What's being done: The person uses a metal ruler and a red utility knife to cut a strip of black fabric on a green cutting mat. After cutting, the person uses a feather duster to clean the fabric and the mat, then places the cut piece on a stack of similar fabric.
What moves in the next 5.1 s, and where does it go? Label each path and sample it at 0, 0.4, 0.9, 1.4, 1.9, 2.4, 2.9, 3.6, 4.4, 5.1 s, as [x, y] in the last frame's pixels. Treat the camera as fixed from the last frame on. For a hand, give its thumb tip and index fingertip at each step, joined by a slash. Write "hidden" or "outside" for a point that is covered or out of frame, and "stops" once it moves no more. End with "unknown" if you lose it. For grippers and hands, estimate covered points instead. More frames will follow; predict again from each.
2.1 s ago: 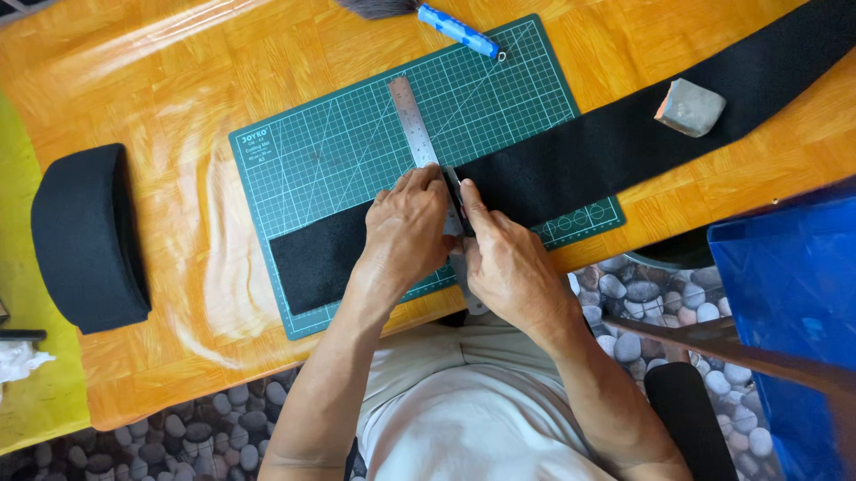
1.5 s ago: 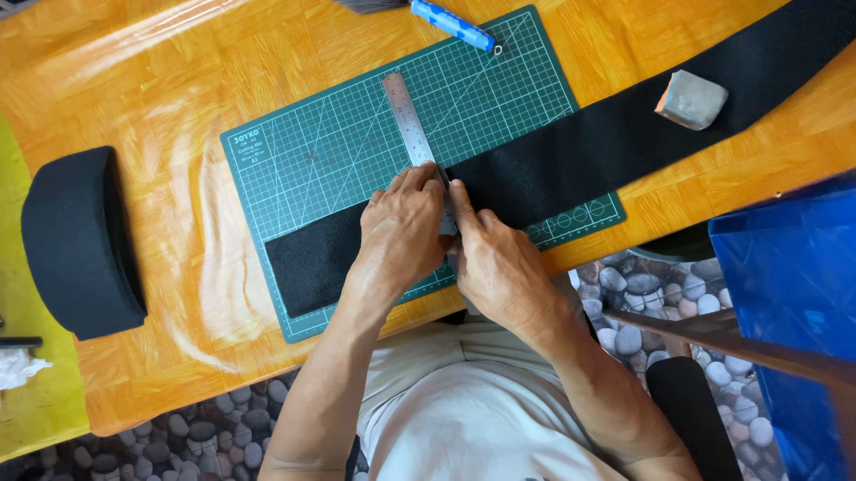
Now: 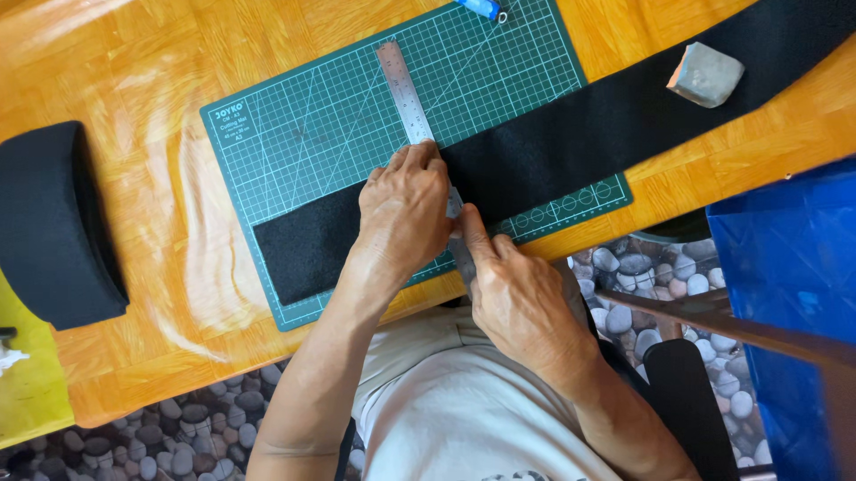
red utility knife: [468, 230] [471, 238] [479, 247] [483, 253] [511, 257] [508, 217] [521, 25] [478, 8] stops
right hand: [485, 277]/[466, 207] [495, 302]/[478, 230] [503, 319]/[487, 245] [504, 325]/[489, 250] [518, 308]/[512, 231] [503, 244]/[505, 168] [483, 52]/[501, 20] [451, 13]/outside [446, 22]/outside [446, 20]/outside

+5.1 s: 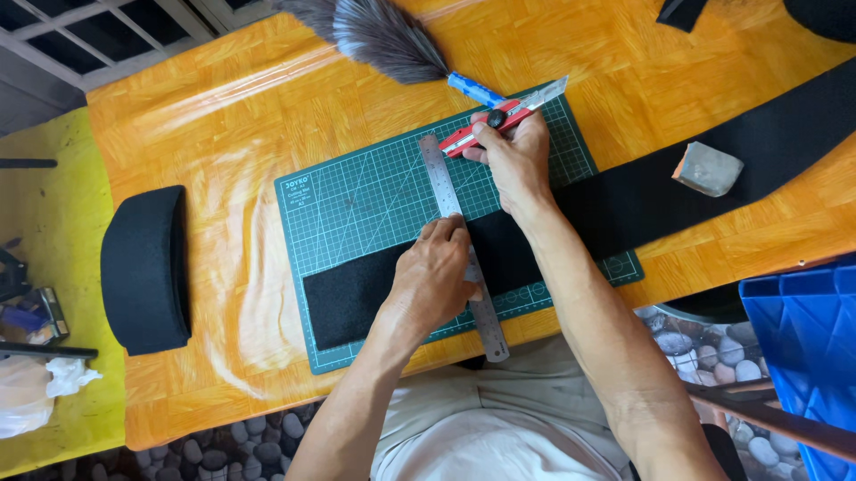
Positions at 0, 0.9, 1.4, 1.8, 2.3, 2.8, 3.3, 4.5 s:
red utility knife: [502, 119] [513, 262] [541, 147] [524, 144] [516, 148] [533, 207] [491, 265] [477, 253]
right hand: [477, 124]/[498, 107] [511, 273]/[511, 210] [513, 153]/[545, 133] [497, 152]/[527, 130] [487, 154]/[517, 132] [528, 227]/[543, 177] [493, 284]/[488, 234] [492, 307]/[481, 248]

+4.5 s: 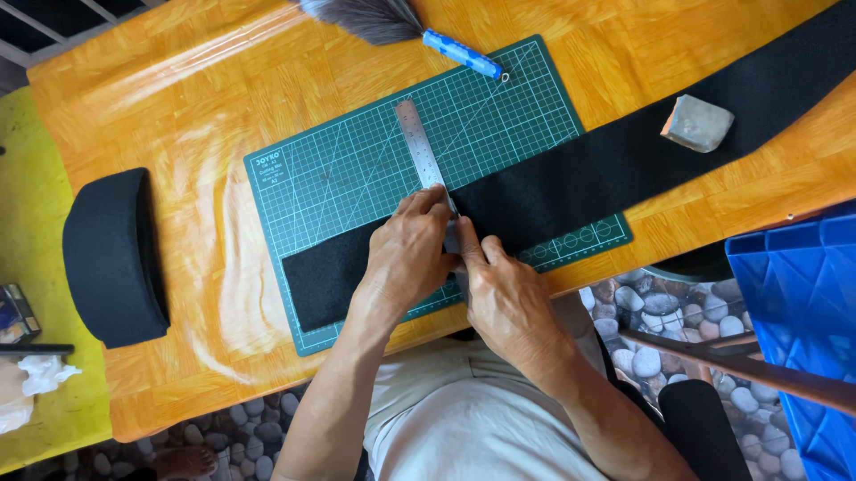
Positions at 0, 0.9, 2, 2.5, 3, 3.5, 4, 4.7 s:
red utility knife: [459, 223] [476, 264] [495, 291] [540, 244] [520, 121] [494, 88] [481, 94] [481, 95]
right hand: [477, 278]/[463, 218] [501, 326]/[481, 263] [517, 353]/[503, 289] [528, 269]/[543, 216] [492, 142]/[507, 108] [463, 97]/[487, 80] [449, 106]/[470, 89] [449, 109]/[470, 89]

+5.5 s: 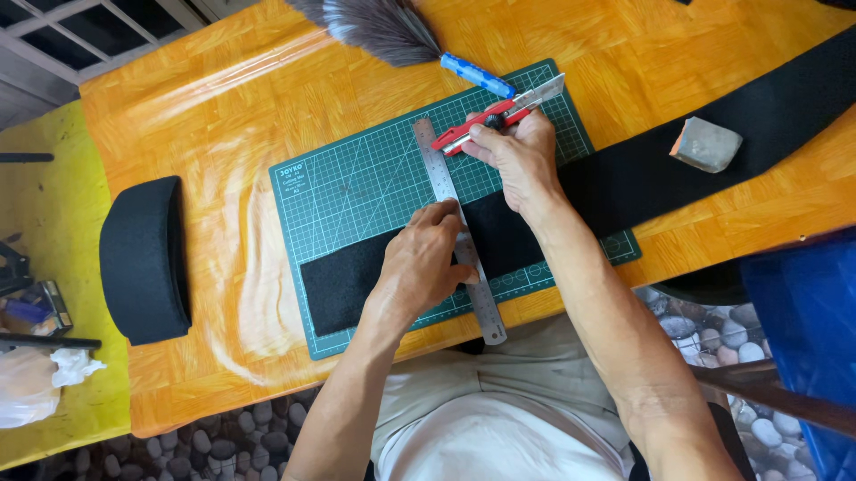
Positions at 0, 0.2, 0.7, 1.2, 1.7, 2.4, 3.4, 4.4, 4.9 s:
red utility knife: [498, 116] [497, 116] [522, 96] [537, 216] [487, 249] [467, 230] [475, 249] [490, 285] [492, 294]
right hand: [468, 128]/[487, 110] [466, 128]/[486, 110] [496, 100]/[517, 84] [522, 228]/[544, 163] [485, 265]/[481, 212] [483, 290]/[472, 223] [495, 307]/[478, 245] [513, 353]/[496, 287] [517, 361]/[497, 295]

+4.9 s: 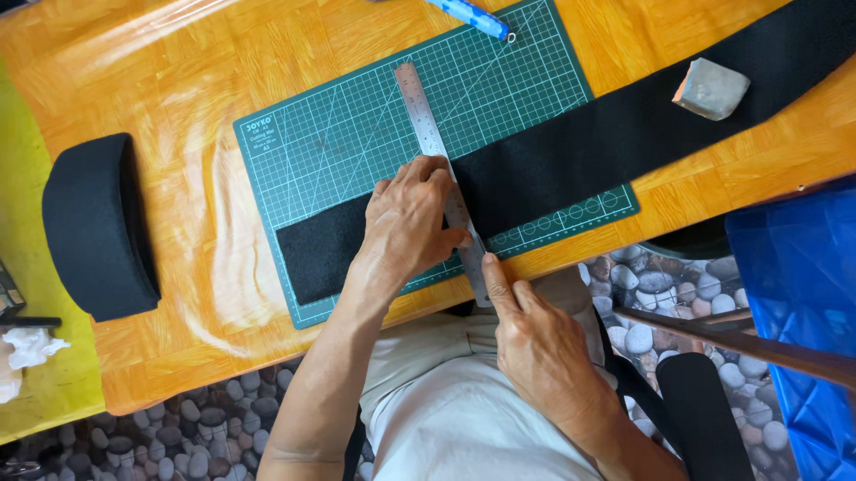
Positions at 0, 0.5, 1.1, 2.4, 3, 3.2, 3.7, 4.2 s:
red utility knife: [484, 254] [492, 261] [509, 156] [474, 197] [463, 199] [468, 209] [483, 250] [493, 264]
right hand: [510, 322]/[490, 255] [517, 329]/[497, 258] [498, 180]/[498, 156] [485, 225]/[476, 170] [482, 258]/[467, 194] [485, 275]/[470, 208] [503, 316]/[492, 251] [510, 332]/[500, 267]

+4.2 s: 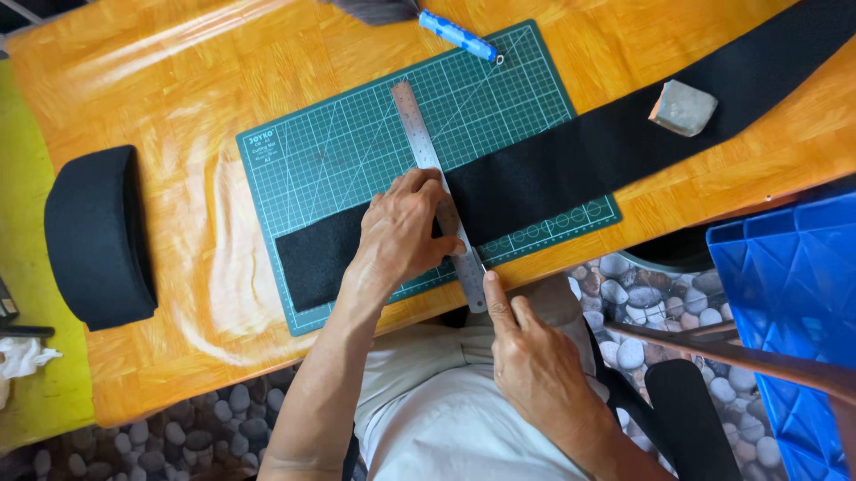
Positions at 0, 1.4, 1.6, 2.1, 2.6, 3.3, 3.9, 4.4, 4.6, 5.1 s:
red utility knife: [486, 271] [501, 244] stops
left hand: [457, 253]/[441, 203] [454, 253]/[441, 200] [454, 253]/[443, 199] [456, 253]/[439, 210] [457, 259]/[443, 205] [457, 258]/[443, 200] [456, 258]/[443, 196] [463, 261]/[443, 201] [463, 265]/[442, 201] [468, 270]/[441, 204]
right hand: [502, 337]/[492, 273] [470, 294]/[501, 234] stops

